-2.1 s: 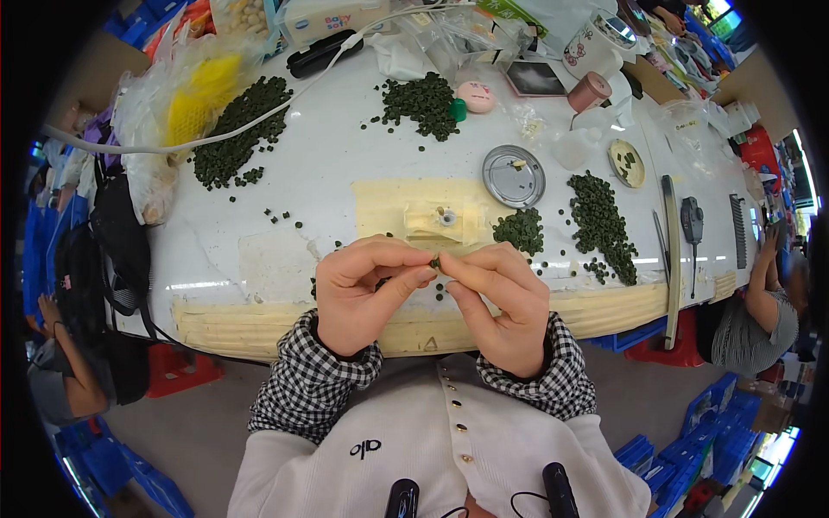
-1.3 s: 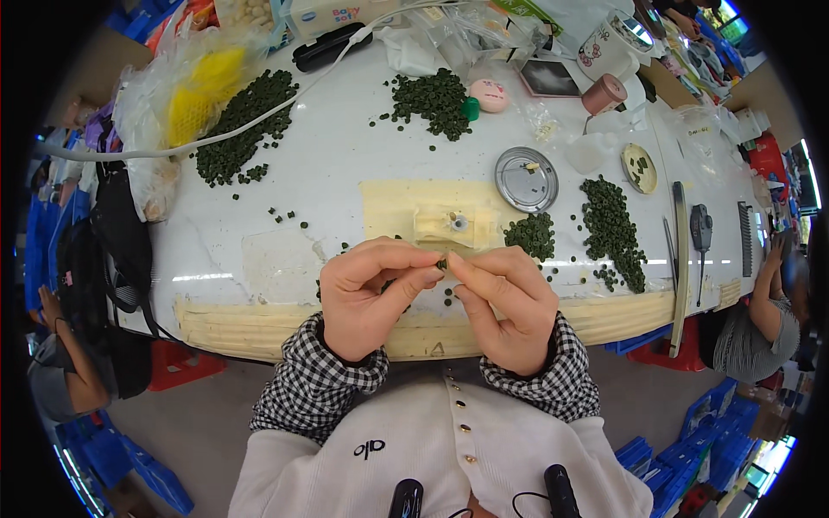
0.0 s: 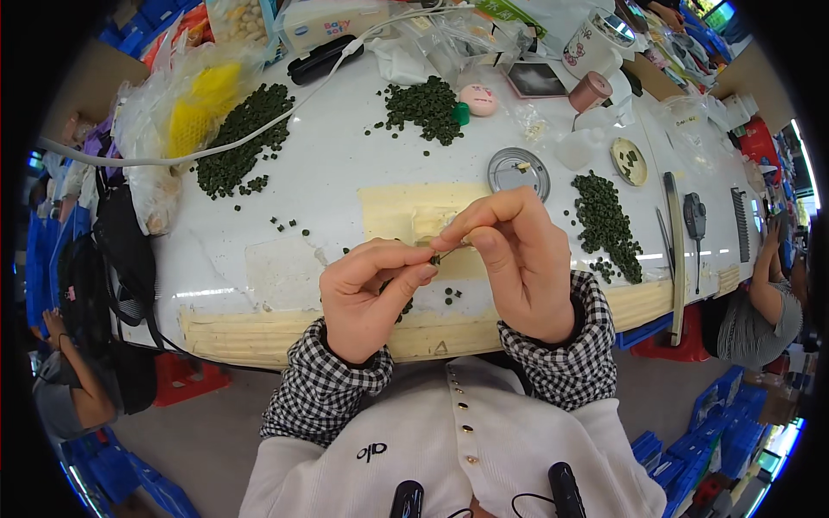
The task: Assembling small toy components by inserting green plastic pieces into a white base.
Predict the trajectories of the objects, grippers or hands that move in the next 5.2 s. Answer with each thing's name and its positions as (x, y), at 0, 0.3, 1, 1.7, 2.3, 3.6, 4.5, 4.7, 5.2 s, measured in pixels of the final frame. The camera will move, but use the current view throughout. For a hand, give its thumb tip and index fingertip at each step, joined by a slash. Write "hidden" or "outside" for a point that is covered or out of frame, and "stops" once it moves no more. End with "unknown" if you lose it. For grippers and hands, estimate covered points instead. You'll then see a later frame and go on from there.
small green plastic piece: (435, 259) (435, 259) (430, 259) (434, 263) (448, 266) stops
thin wooden applicator stick: (456, 247) (455, 248) (454, 213) stops
left hand: (421, 271)/(426, 254) (422, 271)/(426, 253) (418, 275)/(422, 253) (420, 276)/(428, 256) (433, 279)/(440, 260) (434, 289)/(431, 271) (434, 289)/(432, 274) (434, 287)/(436, 269) (429, 278)/(442, 258)
right hand: (475, 230)/(469, 223) (477, 231)/(471, 224) (471, 231)/(472, 215) (454, 291)/(444, 259) (478, 296)/(470, 262) (464, 305)/(457, 270) stops

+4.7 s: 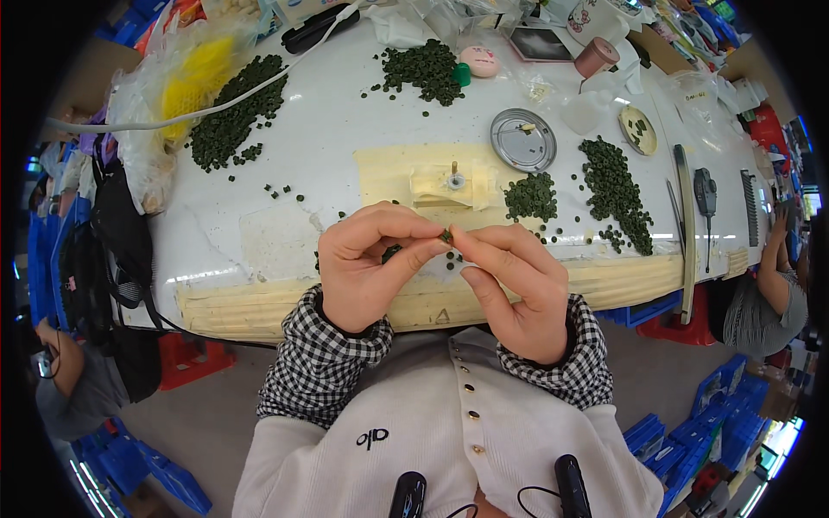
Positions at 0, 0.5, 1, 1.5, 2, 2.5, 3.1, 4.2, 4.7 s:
small green plastic piece: (446, 236) (445, 232) (445, 228) (443, 225) (446, 231) (448, 233) (456, 243) (460, 251) (461, 251)
left hand: (434, 250)/(436, 229) (428, 239)/(442, 218) (428, 233)/(446, 218) (426, 227)/(444, 218) (427, 231)/(444, 222) (430, 238)/(445, 220) (439, 254)/(445, 234) stops
right hand: (466, 273)/(457, 230) (467, 275)/(457, 233) (467, 275)/(456, 234) (464, 275)/(453, 234) (467, 278)/(458, 239) (468, 276)/(459, 239) (472, 266)/(467, 235) (462, 253)/(471, 242) (465, 256)/(470, 241)

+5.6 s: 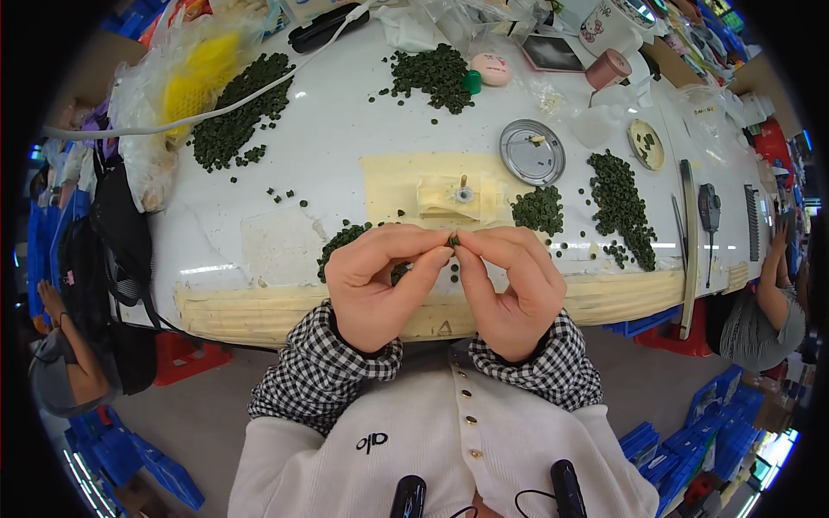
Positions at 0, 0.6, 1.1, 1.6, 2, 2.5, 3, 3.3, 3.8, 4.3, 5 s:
small green plastic piece: (453, 240) (450, 243) (454, 243) (454, 243) (456, 244) (456, 240) (461, 235) (453, 244) (454, 245) (472, 239) (537, 253)
right hand: (463, 252)/(466, 231) (462, 253)/(465, 233) (465, 252)/(466, 231) (464, 254)/(466, 235) (464, 252)/(468, 233) (464, 248)/(467, 229) (464, 246)/(469, 225) (460, 254)/(463, 232) (460, 253)/(466, 233) (470, 249)/(481, 236) (550, 263)/(553, 253)

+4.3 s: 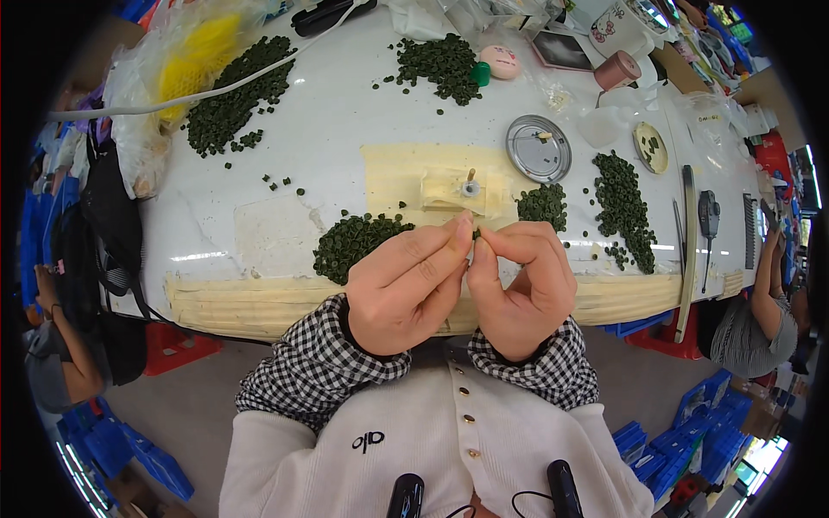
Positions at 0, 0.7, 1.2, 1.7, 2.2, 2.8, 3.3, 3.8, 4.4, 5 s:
small green plastic piece: (477, 234) (541, 251) hidden hidden hidden hidden hidden hidden hidden hidden
small green plastic piece: hidden hidden hidden hidden hidden hidden (448, 237) (454, 250) (461, 254) (465, 260)
small green plastic cap: hidden hidden hidden hidden hidden (508, 271) (496, 269) (489, 255) (471, 254) (470, 259)
left hand: (450, 259)/(467, 225) (433, 277)/(442, 266) (403, 271)/(408, 262) (407, 278)/(406, 272) (401, 270)/(397, 262) (371, 246)/(379, 225) (425, 241)/(450, 220) (443, 259)/(453, 235) (447, 270)/(449, 249) (447, 272)/(453, 253)
right hand: (474, 245)/(487, 232) (553, 262)/(556, 252) (521, 257)/(526, 250) (529, 262)/(535, 247) (522, 268)/(527, 254) (511, 282)/(504, 260) (501, 284)/(496, 260) (486, 269)/(486, 244) (473, 267)/(467, 241) (471, 273)/(469, 248)

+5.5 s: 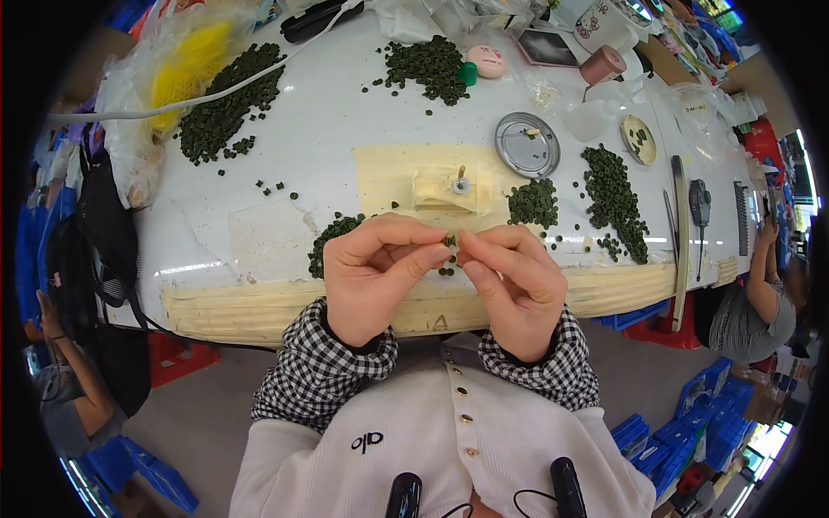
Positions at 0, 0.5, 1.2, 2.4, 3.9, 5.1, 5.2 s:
thin wooden applicator stick: (461, 172) (461, 172) (461, 172) (453, 177) (470, 177) (472, 190) (472, 190)
right hand: (465, 268)/(459, 236) (462, 273)/(456, 241) (465, 278)/(460, 246) (461, 177)/(469, 163) (471, 170)/(496, 168) (467, 286)/(455, 246) (469, 285)/(456, 248)

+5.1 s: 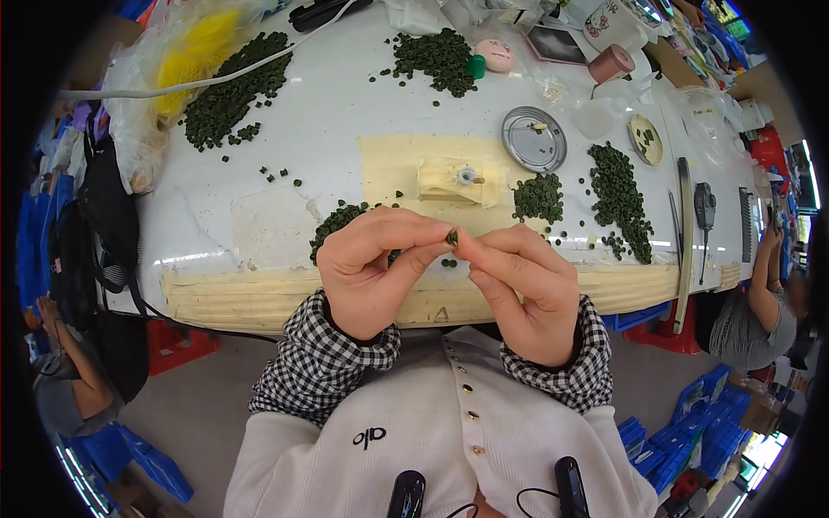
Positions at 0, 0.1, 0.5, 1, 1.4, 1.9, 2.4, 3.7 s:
right hand: (470, 277)/(458, 236) (472, 277)/(459, 237) (476, 276)/(462, 236) (480, 273)/(464, 236) (479, 268)/(463, 234) (479, 264)/(462, 233) (480, 267)/(460, 234) (474, 255)/(458, 218)

